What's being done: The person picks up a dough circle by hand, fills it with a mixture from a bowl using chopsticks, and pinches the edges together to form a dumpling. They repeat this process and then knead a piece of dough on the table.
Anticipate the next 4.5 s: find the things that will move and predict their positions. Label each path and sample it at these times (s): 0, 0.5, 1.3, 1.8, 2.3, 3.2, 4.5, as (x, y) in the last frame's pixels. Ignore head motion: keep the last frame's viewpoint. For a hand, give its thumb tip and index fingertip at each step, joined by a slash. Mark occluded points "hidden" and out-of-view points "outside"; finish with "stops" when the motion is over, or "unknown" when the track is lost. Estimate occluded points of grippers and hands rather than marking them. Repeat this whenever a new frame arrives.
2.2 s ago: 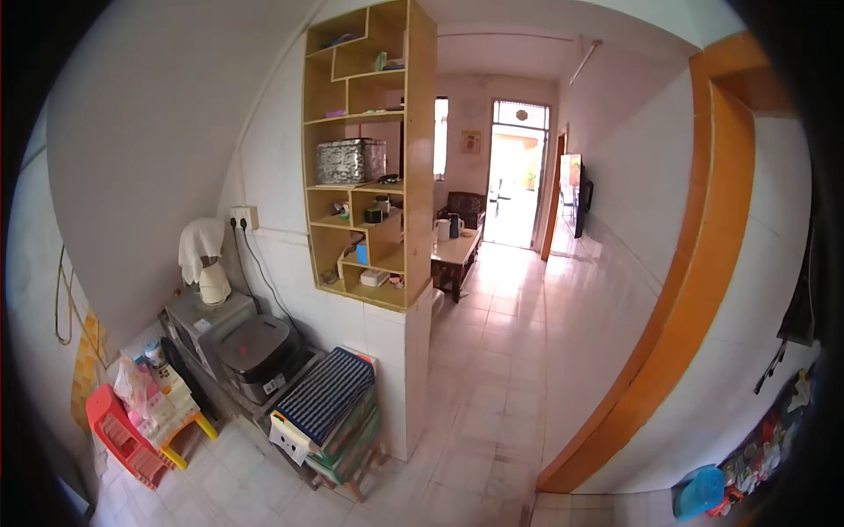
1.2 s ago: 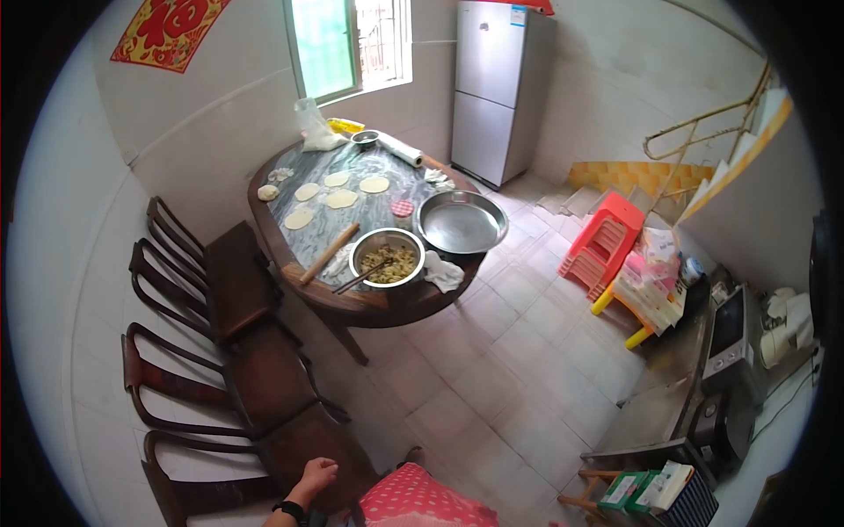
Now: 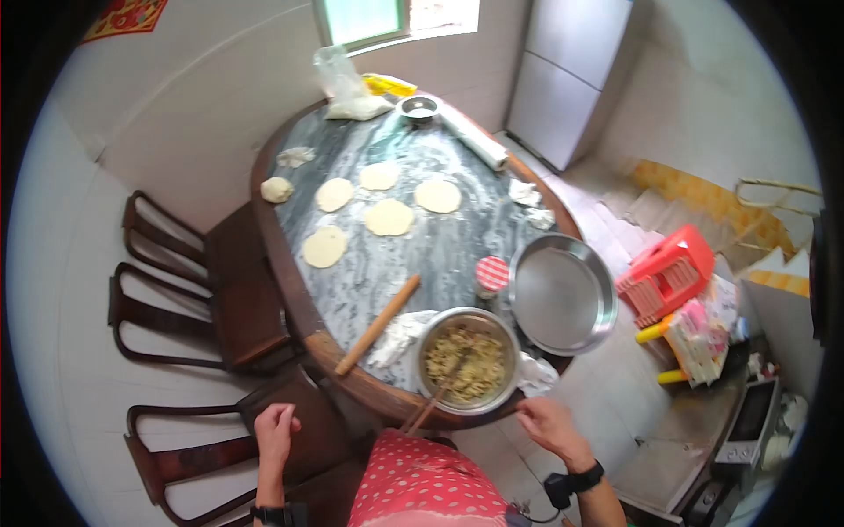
round dough wrapper: (324, 246) (324, 246) (324, 246) (324, 246) (340, 243) (322, 231) (352, 268)
left hand: (290, 406)/(293, 410) (309, 269)/(301, 252) (324, 252)/(319, 243) (328, 253)/(329, 246) (321, 250)/(327, 248) (318, 226)/(329, 239) (351, 225)/(385, 252)
right hand: (520, 419)/(521, 411) (505, 457)/(518, 451) (442, 437)/(454, 433) (358, 283)/(369, 278) (357, 244)/(370, 237) (331, 237)/(336, 236) (435, 420)/(450, 391)

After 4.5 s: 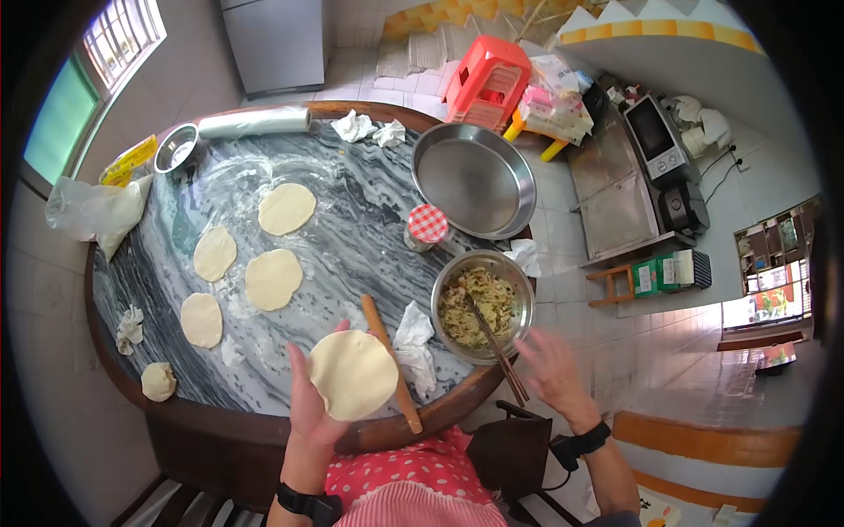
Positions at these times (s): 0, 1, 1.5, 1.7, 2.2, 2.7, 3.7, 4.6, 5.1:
round dough wrapper: (352, 375) (448, 367) (448, 368) (448, 368) (440, 354) (439, 348) (452, 324) (499, 320) (492, 318)
pair of dark wooden chopsticks: (497, 349) (557, 312) (570, 325) (556, 326) (552, 320) (533, 323) (565, 317) (579, 335) (568, 333)
left hand: (288, 343)/(345, 323) (379, 357)/(427, 330) unknown
right hand: (534, 370)/(524, 344) (561, 309)/(556, 304) (577, 319)/(568, 316) (566, 317)/(554, 317) (573, 306)/(557, 311) (547, 310)/(533, 314) (595, 302)/(576, 310) (609, 327)/(592, 331) (600, 325)/(585, 328)

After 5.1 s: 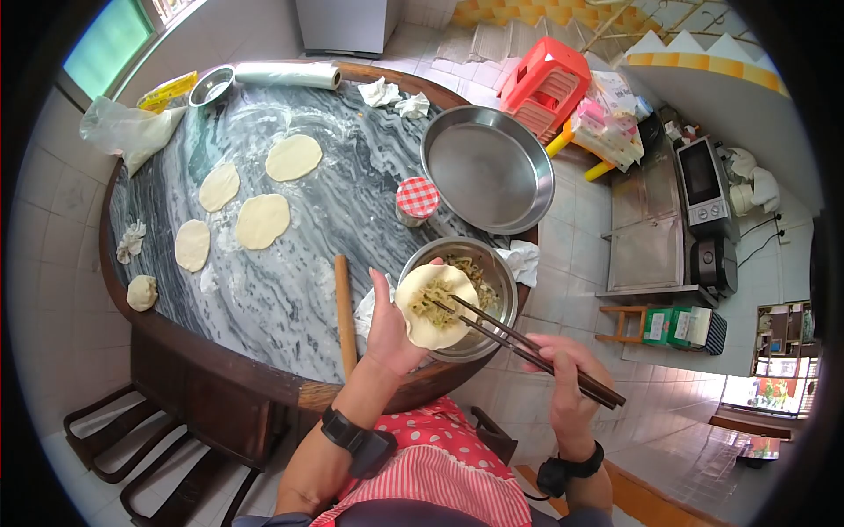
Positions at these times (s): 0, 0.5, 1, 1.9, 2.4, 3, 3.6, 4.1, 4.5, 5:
round dough wrapper: (437, 306) (426, 303) (385, 304) (386, 315) (387, 315) (392, 313) (397, 311) (437, 304) (436, 309) (405, 308)
pair of dark wooden chopsticks: (530, 352) (526, 360) (560, 330) (538, 311) (537, 309) (506, 294) (526, 304) (524, 359) (529, 367) (555, 328)
left hand: (372, 269)/(445, 259) (362, 268)/(435, 257) (323, 280)/(359, 257) (322, 291)/(382, 274) (324, 289)/(384, 273) unknown
right hand: (561, 351)/(544, 351) (553, 364)/(537, 362) (583, 327)/(567, 320) (546, 303)/(536, 300) (553, 294)/(538, 297) (506, 283)/(504, 281) (544, 293)/(531, 291) (537, 366)/(536, 360) (536, 378)/(538, 368) (569, 325)/(562, 321)

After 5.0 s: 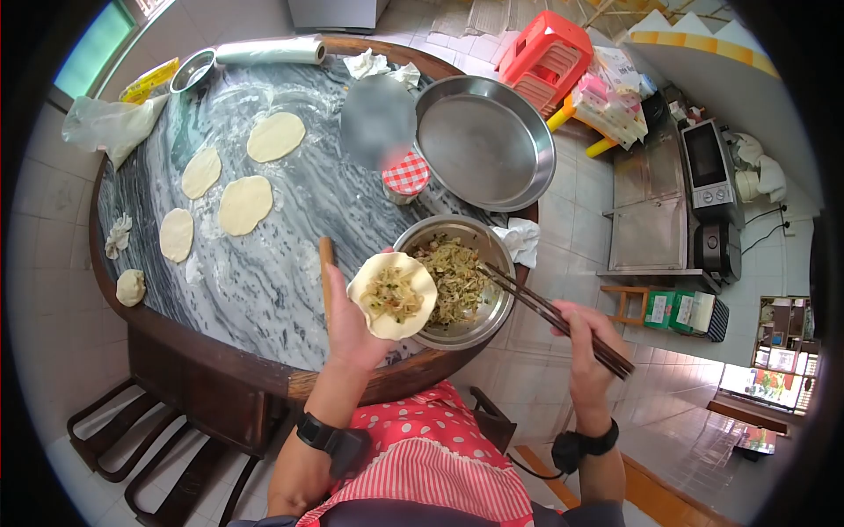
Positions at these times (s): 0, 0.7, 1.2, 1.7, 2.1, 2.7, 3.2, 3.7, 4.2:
round dough wrapper: (392, 295) (376, 299) (364, 301) (385, 296) (422, 294) (404, 298) (369, 293) (379, 296) hidden
pair of dark wooden chopsticks: (557, 320) (518, 287) (487, 277) (524, 299) (518, 344) (563, 326) (530, 307) stops
right hand: (571, 317)/(564, 312) (513, 282)/(512, 276) (488, 267)/(486, 263) (546, 291)/(534, 288) (551, 348)/(543, 343) (579, 330)/(573, 323) (533, 303)/(532, 299) (521, 293)/(521, 287) (532, 296)/(530, 291)

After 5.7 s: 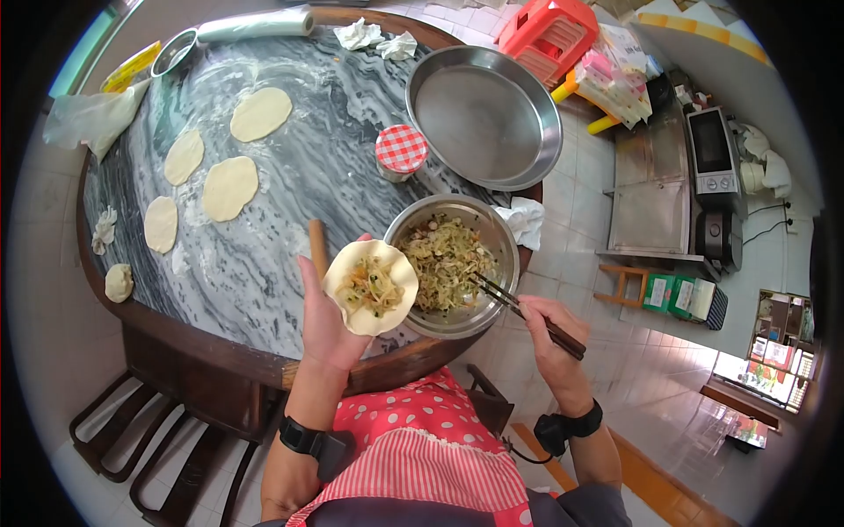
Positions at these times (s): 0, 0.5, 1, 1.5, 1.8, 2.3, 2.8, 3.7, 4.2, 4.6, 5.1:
round dough wrapper: (371, 287) (382, 291) (413, 284) (422, 287) (419, 292) (420, 300) (413, 300) (381, 300) (368, 304) (374, 304) (383, 300)
pair of dark wooden chopsticks: (527, 315) (530, 315) (577, 343) (525, 377) (522, 373) (501, 381) (517, 374) (543, 339) (536, 334) (535, 321) (552, 317)
left hand: (301, 256)/(370, 237) (312, 259)/(384, 242) (344, 247)/(417, 235) (354, 245)/(431, 236) (349, 249)/(428, 241) (345, 253)/(431, 245) (336, 257)/(424, 245) (305, 263)/(383, 247) (289, 271)/(365, 248) (294, 270)/(375, 250) (305, 265)/(381, 246)
right hand: (526, 312)/(527, 307) (533, 309)/(531, 303) (614, 353)/(603, 349) (536, 389)/(539, 382) (529, 389)/(535, 382) (501, 399)/(512, 388) (521, 390)/(528, 381) (559, 339)/(552, 335) (536, 330)/(540, 325) (537, 321)/(540, 316) (566, 308)/(559, 303)

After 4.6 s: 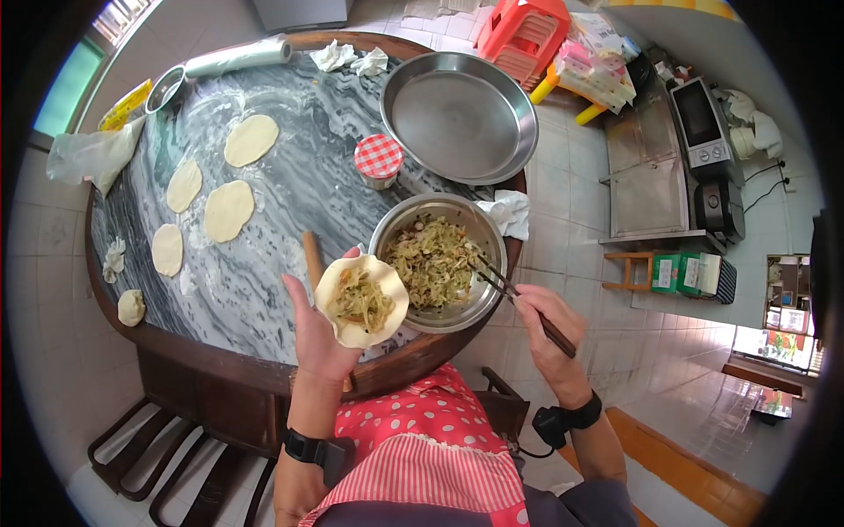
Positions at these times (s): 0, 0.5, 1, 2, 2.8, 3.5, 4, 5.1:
round dough wrapper: (361, 300) (371, 296) (408, 288) (349, 296) (370, 340) (205, 315) (179, 305) (158, 289)
pair of dark wooden chopsticks: (522, 304) (541, 299) (534, 343) (480, 302) (466, 302) stops
left hand: (286, 275)/(359, 250) (296, 269)/(365, 247) (338, 251)/(415, 239) (265, 270)/(338, 240) (277, 276)/(388, 275) (180, 272)/(235, 269) (148, 276)/(199, 269) (163, 288)/(175, 259)
right hand: (523, 303)/(525, 297) (552, 287)/(545, 284) (563, 349)/(557, 347) (472, 331)/(476, 316) (454, 324)/(448, 303) (213, 341)/(204, 331) (179, 345)/(176, 328) (158, 307)/(156, 289)

